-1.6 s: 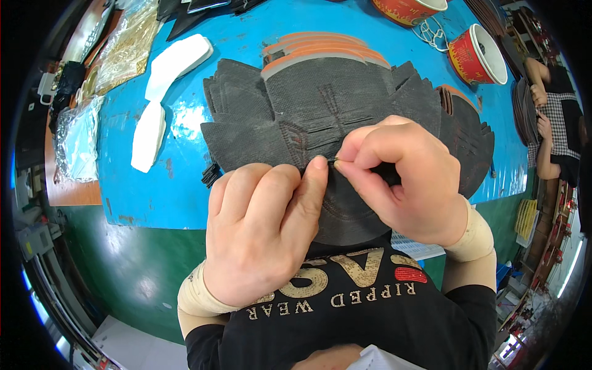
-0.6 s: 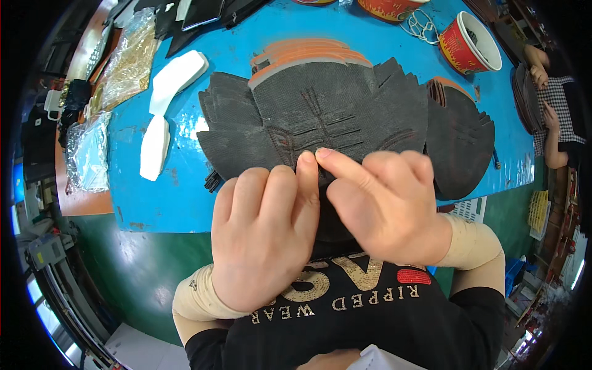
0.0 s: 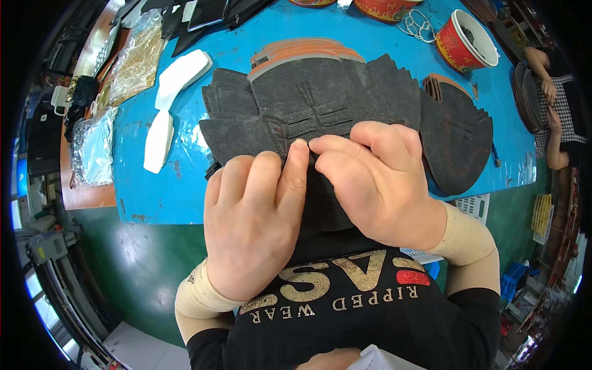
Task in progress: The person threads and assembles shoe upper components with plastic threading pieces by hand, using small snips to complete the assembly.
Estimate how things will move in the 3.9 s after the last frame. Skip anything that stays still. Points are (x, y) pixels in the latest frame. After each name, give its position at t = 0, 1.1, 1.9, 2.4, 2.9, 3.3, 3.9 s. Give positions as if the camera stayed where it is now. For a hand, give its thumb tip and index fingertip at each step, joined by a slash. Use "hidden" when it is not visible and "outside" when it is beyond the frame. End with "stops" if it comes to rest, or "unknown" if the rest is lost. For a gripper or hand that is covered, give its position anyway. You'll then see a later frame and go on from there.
left hand: (286, 190)/(299, 146) (304, 199)/(324, 161) (307, 199)/(327, 161) (288, 194)/(332, 148) (295, 193)/(337, 144) (298, 193)/(339, 146) (308, 186)/(330, 146)
right hand: (331, 172)/(325, 156) (369, 138)/(371, 126) (361, 142)/(376, 134) (362, 142)/(376, 133) (403, 117)/(411, 106) (376, 165)/(376, 160) (367, 174)/(362, 160)

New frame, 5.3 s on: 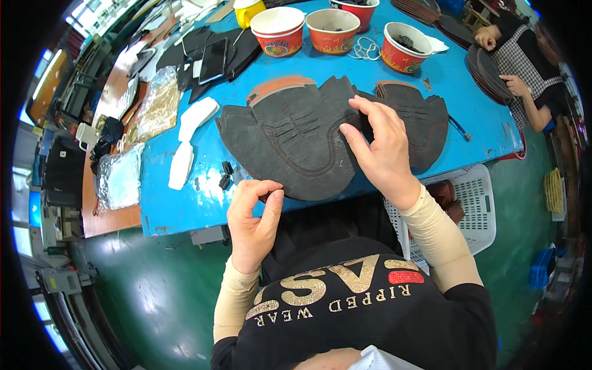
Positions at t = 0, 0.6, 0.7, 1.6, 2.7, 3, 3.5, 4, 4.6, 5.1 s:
dark grey shoe upper: (296, 137) (289, 139) (291, 137) (402, 115) (410, 113) stops
small clump of black plastic strips: hidden hidden hidden (300, 223) (301, 193) (290, 195) hidden hidden hidden hidden
thin black plastic strip: hidden hidden hidden hidden hidden hidden (336, 121) (311, 126) (317, 134) (313, 133)
left hand: (280, 194)/(278, 188) (281, 196)/(280, 191) (283, 198)/(283, 193) (295, 228)/(295, 217) (301, 202)/(291, 190) (292, 202)/(284, 193) (286, 181)/(282, 163) (304, 193)/(288, 174) (308, 196)/(288, 178) (310, 184)/(299, 176)
right hand: (344, 130)/(351, 103) (335, 127)/(341, 103) (334, 124)/(341, 101) (444, 107)/(450, 105) (307, 195)/(307, 188) (298, 196)/(302, 184) (344, 131)/(357, 109) (324, 127)/(327, 110) (333, 133)/(336, 116) (329, 136)/(332, 120)

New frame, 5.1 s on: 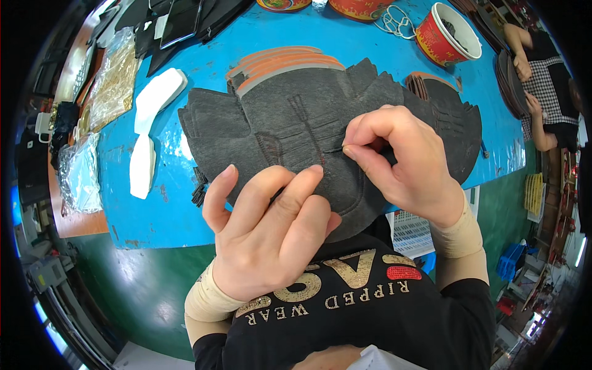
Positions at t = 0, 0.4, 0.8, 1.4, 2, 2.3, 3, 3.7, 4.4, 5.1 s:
left hand: (320, 215)/(309, 212) (329, 199)/(323, 198) (329, 193)/(320, 200) (324, 188)/(318, 187) (319, 182)/(319, 176) (318, 199)/(317, 204) (312, 263)/(313, 259) (315, 260)/(316, 260) (281, 209)/(292, 194) (284, 206)/(296, 167)
right hand: (352, 150)/(365, 137) (351, 150)/(363, 142) (356, 166)/(371, 164) (351, 175)/(356, 160) (363, 153)/(366, 140) (348, 150)/(351, 143) (322, 276)/(327, 255) (334, 258)/(343, 229) (327, 158)/(331, 159) (357, 164)/(328, 154)

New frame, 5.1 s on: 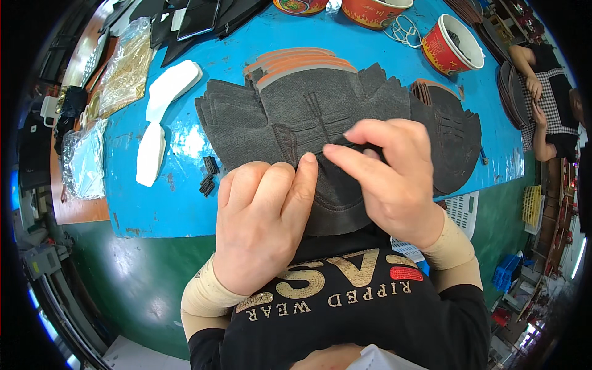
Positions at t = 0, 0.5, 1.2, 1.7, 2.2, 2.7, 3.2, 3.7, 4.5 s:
left hand: (293, 199)/(308, 160) (292, 194)/(305, 154) (286, 192)/(297, 159) (282, 195)/(303, 160) (285, 200)/(302, 161) (300, 194)/(324, 159) (318, 180)/(329, 155) (296, 189)/(322, 159) (280, 208)/(293, 187)
right hand: (365, 161)/(339, 149) (356, 166)/(343, 146) (371, 164)/(362, 143) (357, 151)/(364, 143) (358, 146)/(366, 139) (359, 145)/(369, 137) (368, 165)/(363, 144) (392, 153)/(384, 129) (383, 148)/(366, 131)

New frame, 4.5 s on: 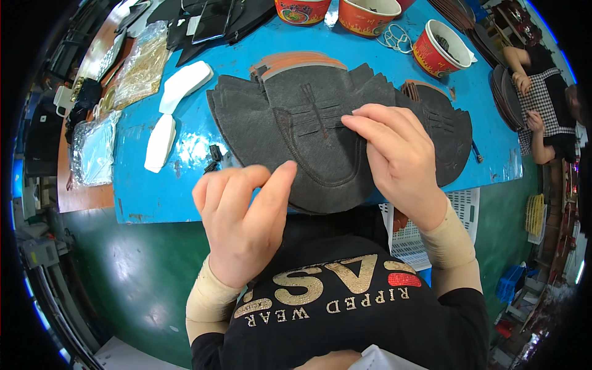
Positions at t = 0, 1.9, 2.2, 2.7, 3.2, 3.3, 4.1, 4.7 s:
bundle of black plastic strips: (211, 166) (211, 166) (210, 170) (291, 216) (303, 210) (297, 215) (209, 158) hidden
left hand: (276, 191)/(288, 167) (198, 153)/(193, 141) (213, 172)/(208, 154) (272, 212)/(282, 179) (283, 205)/(299, 178) (273, 208)/(288, 180) (222, 163)/(211, 144) (231, 158)/(210, 140)
right hand: (373, 138)/(355, 120) (401, 164)/(393, 156) (397, 165)/(387, 158) (317, 217)/(319, 201) (331, 201)/(334, 177) (327, 198)/(333, 174) (353, 198)/(366, 174) (466, 37)/(470, 23)

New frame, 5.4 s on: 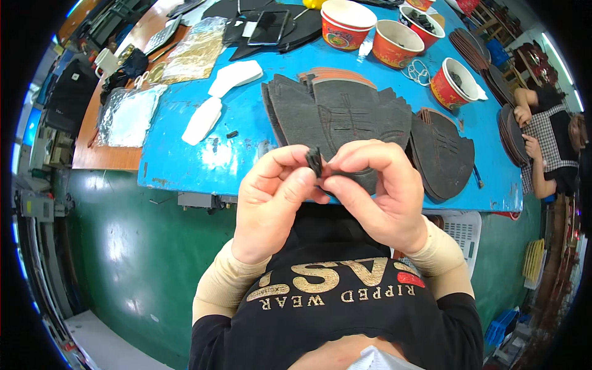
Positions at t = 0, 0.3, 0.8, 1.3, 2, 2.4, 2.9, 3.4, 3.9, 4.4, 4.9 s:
bundle of black plastic strips: (314, 162) (330, 180) (347, 203) hidden hidden hidden hidden (352, 194) (315, 201) hidden hidden
thin black plastic strip: hidden hidden hidden hidden hidden hidden hidden hidden (347, 188) (343, 129) (343, 129)
left hand: (301, 176)/(310, 151) (325, 191)/(330, 161) (349, 214)/(353, 188) (336, 179)/(337, 161) (340, 167)/(348, 151) (341, 160)/(351, 158) (343, 158)/(351, 152) (357, 205)/(362, 180) (329, 196)/(331, 179) (312, 184)/(315, 167) (312, 176)/(321, 160)
right hand: (335, 180)/(347, 159) (343, 184)/(349, 168) (360, 204)/(382, 187) (383, 136)/(391, 126) (380, 140)/(379, 126) (393, 137)/(390, 121) (381, 152)/(376, 131) (364, 198)/(374, 183) (362, 188)/(372, 172) (362, 135)/(361, 125) (360, 137)/(362, 126)

